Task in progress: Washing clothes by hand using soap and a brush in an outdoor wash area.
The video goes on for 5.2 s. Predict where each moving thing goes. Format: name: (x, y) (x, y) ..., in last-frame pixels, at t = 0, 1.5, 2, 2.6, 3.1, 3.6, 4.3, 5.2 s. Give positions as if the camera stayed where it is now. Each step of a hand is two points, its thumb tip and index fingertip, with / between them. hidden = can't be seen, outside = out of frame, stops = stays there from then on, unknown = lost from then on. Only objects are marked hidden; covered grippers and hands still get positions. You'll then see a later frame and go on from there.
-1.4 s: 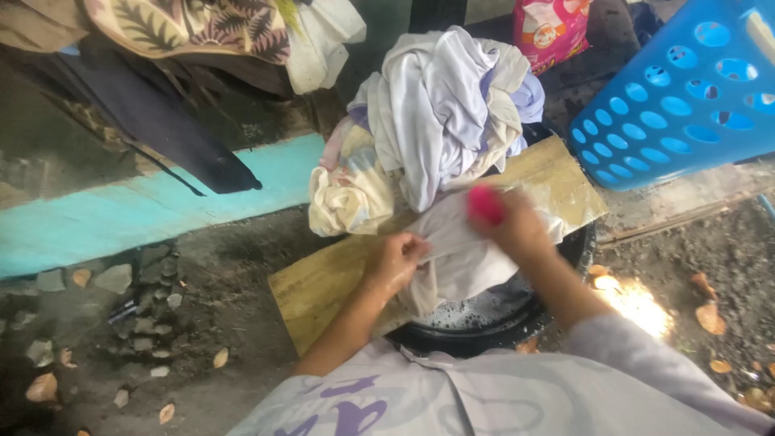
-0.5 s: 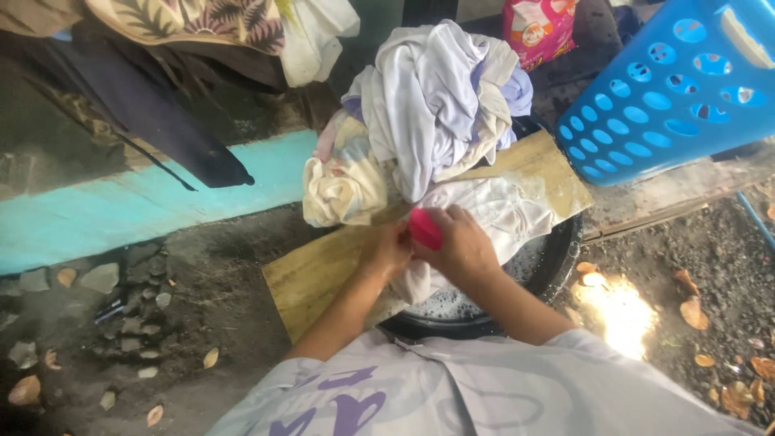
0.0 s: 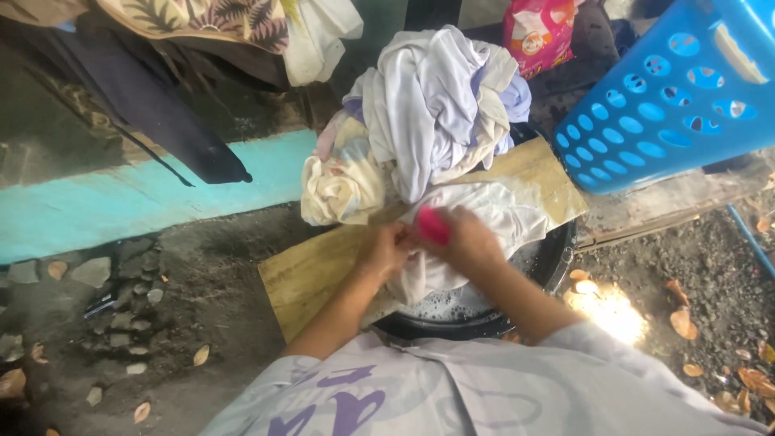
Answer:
pink scrub brush: (432, 224) (422, 207) (417, 213) (430, 205) (441, 191) (510, 156) hidden (580, 241)
wet white garment: (478, 228) (453, 238) (454, 238) (449, 241) (444, 236) (447, 225) (412, 192) (437, 239)
left hand: (419, 238)/(415, 241) (407, 229)/(405, 232) (408, 227)/(407, 230) (406, 229)/(402, 232) (403, 226)/(401, 227) (402, 220)/(402, 219) (366, 43)/(384, 51) (434, 128)/(464, 142)
right hand: (423, 241)/(432, 218) (418, 223)/(426, 208) (419, 211)/(428, 197) (419, 228)/(423, 205) (427, 216)/(434, 200) (495, 157)/(525, 142) (459, 141)/(462, 141) (437, 143)/(433, 137)

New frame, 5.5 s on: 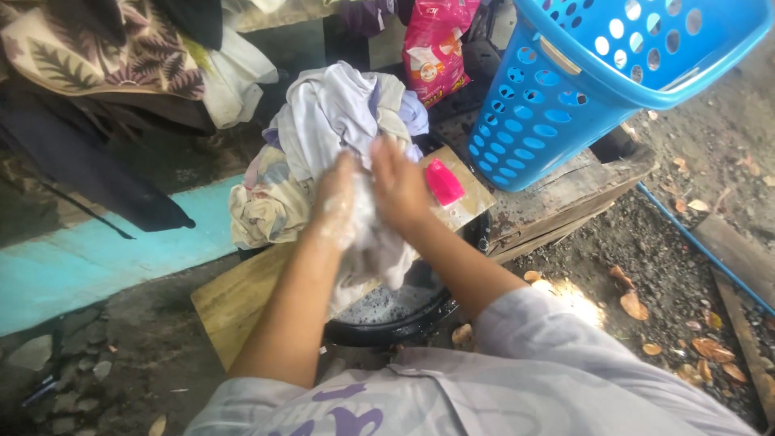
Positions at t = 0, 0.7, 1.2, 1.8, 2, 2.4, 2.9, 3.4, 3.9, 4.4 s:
wet white garment: (371, 240) (364, 239) (376, 271) (366, 253) (376, 251) (381, 254) (383, 190) (371, 241) (370, 202) (369, 258)
left hand: (354, 155)/(378, 168) (362, 121)/(373, 124) (351, 144)/(376, 185) (353, 130)/(353, 130) (325, 174)/(336, 170) (351, 183)/(358, 209) (315, 131)/(362, 134) (313, 138)/(338, 149) (334, 179)/(338, 186) (330, 146)/(361, 143)
right hand: (366, 158)/(371, 164) (411, 138)/(395, 140) (367, 223)/(360, 210) (364, 188)/(373, 175) (315, 160)/(322, 168) (360, 241)/(385, 218) (413, 98)/(418, 91) (336, 142)/(338, 158) (360, 95)/(372, 89) (316, 153)/(319, 152)

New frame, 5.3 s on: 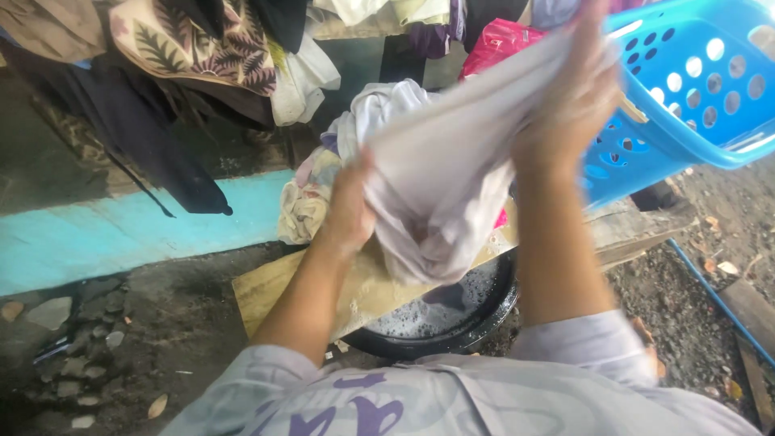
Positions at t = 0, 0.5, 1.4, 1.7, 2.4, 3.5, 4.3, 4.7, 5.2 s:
wet white garment: (446, 182) (416, 245) (408, 192) (410, 252) (454, 185) (456, 197) (448, 225) (452, 195) (422, 175)
left hand: (397, 173)/(405, 177) (381, 141)/(407, 151) (391, 151)/(407, 137) (389, 169)/(401, 169) (396, 183)/(399, 174) (426, 196)/(422, 200) (455, 205)/(447, 207) (425, 130)/(444, 129) (402, 119)/(429, 104)
right hand: (568, 42)/(553, 41) (398, 136)/(395, 150) (399, 145)/(403, 157) (391, 145)/(391, 163) (618, 26)/(582, 42) (478, 127)/(491, 106) (510, 84)/(504, 94) (491, 113)/(495, 121) (419, 207)/(408, 198)

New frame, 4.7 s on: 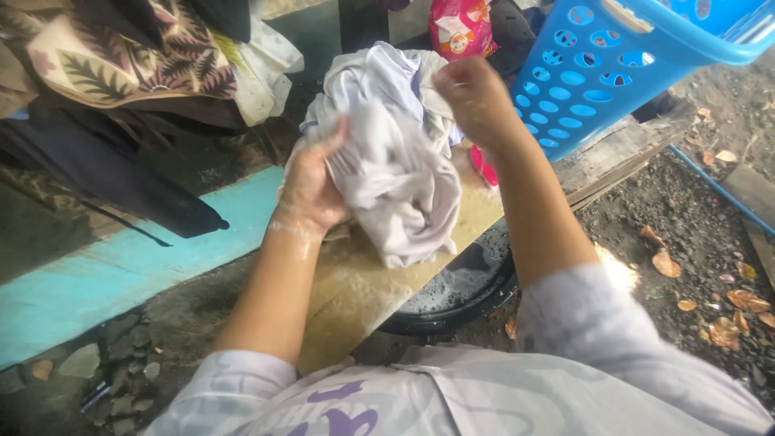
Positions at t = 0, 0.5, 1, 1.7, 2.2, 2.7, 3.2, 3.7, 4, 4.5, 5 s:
wet white garment: (397, 188) (371, 163) (380, 190) (371, 196) (384, 273) (373, 223) (394, 253) (371, 214) (374, 170) (400, 237) (402, 215)
left hand: (344, 123)/(373, 112) (320, 113)/(352, 85) (332, 127)/(384, 120) (268, 146)/(287, 140) (338, 185)/(368, 178) (294, 174)/(320, 178) (377, 193)/(392, 202) (360, 218)/(369, 183) (282, 136)/(314, 135) (354, 158)/(377, 157) (369, 168)/(380, 170)
right hand: (432, 74)/(442, 81) (381, 195)/(371, 185) (391, 201)/(370, 193) (544, 80)/(498, 98) (320, 215)/(340, 178) (422, 186)/(415, 177) (347, 173)/(353, 167) (337, 142)/(357, 127) (449, 13)/(451, 38) (346, 144)/(364, 125) (363, 150)/(376, 100)

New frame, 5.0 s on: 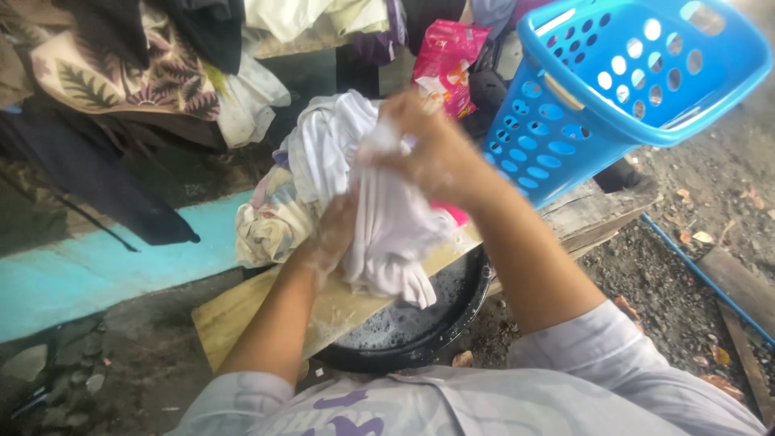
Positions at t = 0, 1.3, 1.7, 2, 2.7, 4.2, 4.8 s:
wet white garment: (390, 224) (373, 220) (369, 265) (379, 264) (385, 195) (363, 230) (365, 250)
left hand: (365, 180)/(374, 186) (313, 132)/(379, 124) (344, 157)/(358, 153) (301, 138)/(316, 172) (316, 161)/(353, 159) (310, 147)/(351, 154) (316, 153)/(336, 159)
right hand: (364, 157)/(379, 120) (357, 164)/(387, 149) (328, 179)/(333, 161) (336, 211)/(348, 201) (449, 120)/(463, 108) (329, 166)/(347, 155) (346, 200)/(365, 207)

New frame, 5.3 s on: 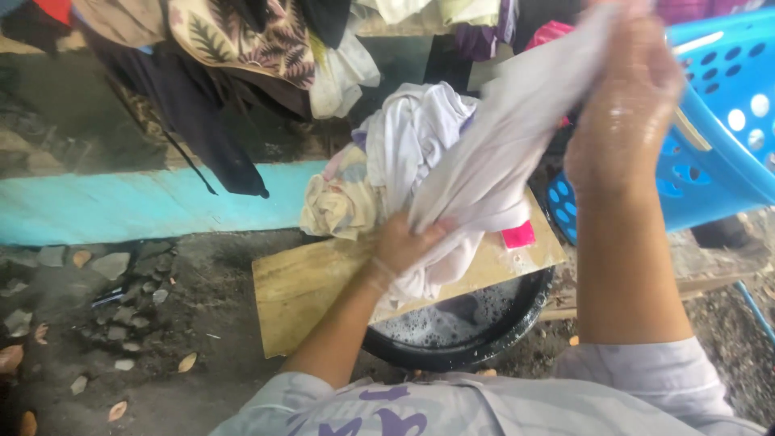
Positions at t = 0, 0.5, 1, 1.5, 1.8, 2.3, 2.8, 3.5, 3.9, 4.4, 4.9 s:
wet white garment: (484, 176) (428, 271) (429, 272) (468, 188) (417, 243) (418, 280) (449, 207) (438, 236) (440, 190) (467, 173) (432, 217)
left hand: (449, 220)/(437, 196) (406, 167)/(428, 156) (382, 143)/(398, 179) (397, 147)/(432, 151) (398, 152)/(411, 140) (371, 151)/(382, 176) (383, 164)/(405, 165) (428, 183)/(424, 179) (410, 116)/(449, 107) (359, 81)/(369, 81) (423, 212)/(437, 194)
right hand: (599, 18)/(580, 29) (399, 168)/(394, 173) (396, 239)/(435, 239) (552, 55)/(554, 63) (369, 168)/(381, 180) (401, 265)/(411, 222) (526, 105)/(528, 99) (518, 77)/(519, 98) (485, 144)/(495, 130) (682, 108)/(644, 96) (359, 190)/(373, 200)

